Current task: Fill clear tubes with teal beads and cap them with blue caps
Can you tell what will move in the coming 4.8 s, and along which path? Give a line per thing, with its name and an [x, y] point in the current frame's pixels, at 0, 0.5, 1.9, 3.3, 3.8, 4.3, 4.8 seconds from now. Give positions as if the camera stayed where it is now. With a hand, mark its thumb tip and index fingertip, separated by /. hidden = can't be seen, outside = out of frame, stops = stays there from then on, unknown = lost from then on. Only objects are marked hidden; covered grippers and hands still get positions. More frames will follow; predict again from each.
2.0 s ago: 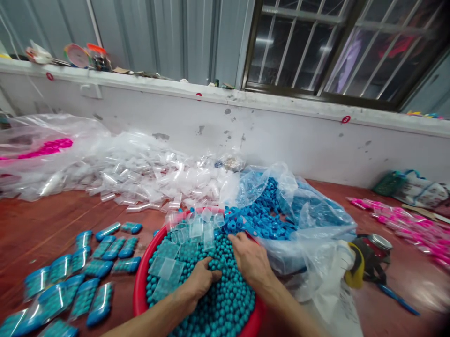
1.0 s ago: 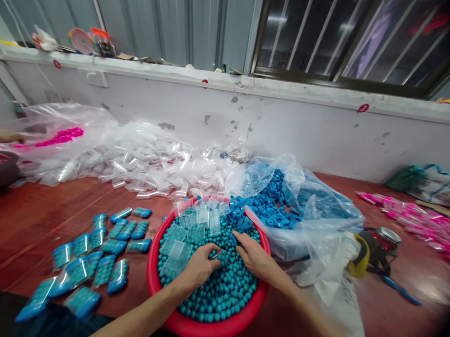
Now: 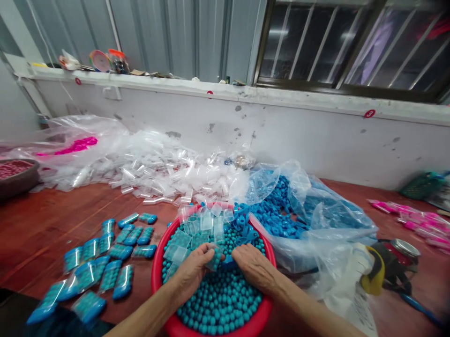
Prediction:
clear tube of teal beads: [216, 257] [215, 266] [221, 265] [218, 272] [214, 271] [184, 252] [158, 236]
blue cap: [229, 263] hidden [220, 250] [212, 254] [205, 250] hidden hidden
left hand: [218, 248]/[218, 250] [221, 255]/[216, 260] [220, 258]/[223, 247] [219, 256]/[220, 252] [208, 248]/[211, 247] [150, 234]/[154, 223] [206, 267]/[214, 260]
right hand: [238, 257]/[235, 263] [248, 254]/[239, 250] [227, 252]/[220, 258] [207, 289]/[210, 248] [202, 286]/[205, 239] [209, 253]/[201, 245] [219, 265]/[214, 270]

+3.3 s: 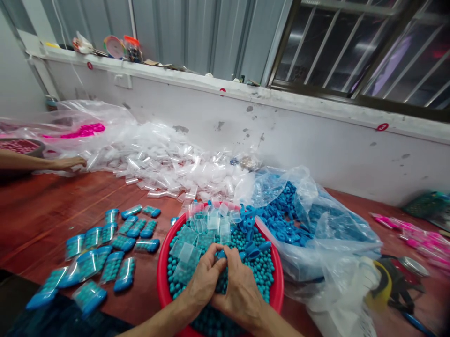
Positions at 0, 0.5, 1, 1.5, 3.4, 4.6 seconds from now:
clear tube of teal beads: [221, 273] [218, 271] [188, 249] [163, 231] stops
left hand: [228, 258]/[229, 253] [219, 249]/[221, 248] [161, 229]/[164, 217] [213, 267]/[221, 261] [230, 250]/[228, 251] [232, 258]/[230, 245]
right hand: [213, 290]/[219, 249] [209, 287]/[215, 239] [217, 253]/[208, 244] [226, 267]/[221, 271] [234, 261]/[229, 249] [236, 253]/[226, 239]

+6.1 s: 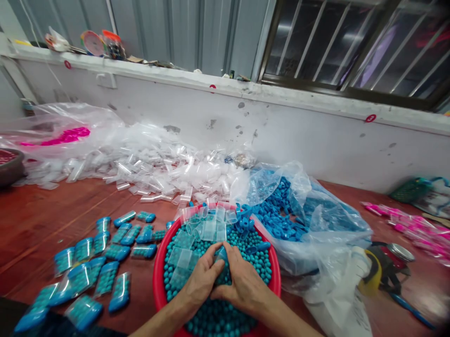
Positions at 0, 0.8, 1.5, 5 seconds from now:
clear tube of teal beads: [222, 270] [178, 247] [143, 229] [143, 229]
left hand: [227, 259]/[228, 244] [149, 230]/[146, 215] [204, 282]/[213, 278] unknown
right hand: [214, 294]/[221, 247] [211, 270]/[207, 261] [215, 289]/[211, 273] unknown

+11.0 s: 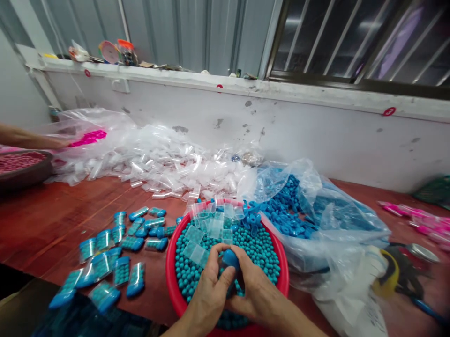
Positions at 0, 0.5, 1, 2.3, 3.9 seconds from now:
clear tube of teal beads: [231, 277] [306, 332] [298, 331] [295, 323] [298, 331]
blue cap: [229, 258] [314, 323] [304, 322] [299, 314] [303, 326]
left hand: [234, 266]/[233, 253] outside/[324, 318] [307, 331]/[310, 323] [302, 331]/[299, 317] [304, 333]/[308, 326]
right hand: [228, 299]/[226, 252] [322, 333]/[310, 305] outside/[304, 306] [384, 288]/[376, 327] [326, 288]/[330, 323]

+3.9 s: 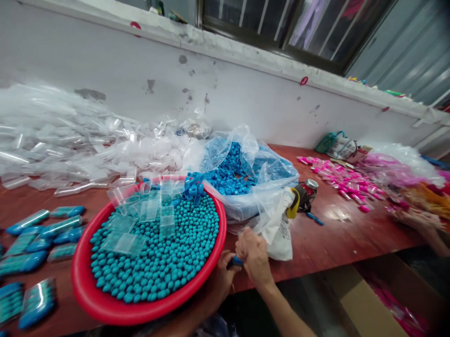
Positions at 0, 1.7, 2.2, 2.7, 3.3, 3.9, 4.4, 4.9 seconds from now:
clear tube of teal beads: [167, 225] [167, 225] [167, 225] [159, 243] [173, 237] [167, 249] [177, 235] [161, 234]
right hand: [246, 228]/[249, 252] [209, 235]/[213, 245] [170, 226]/[170, 214] [167, 241]/[164, 241] [185, 235]/[182, 233] [176, 214]/[172, 206] [180, 215]/[184, 213] [173, 205]/[179, 201]

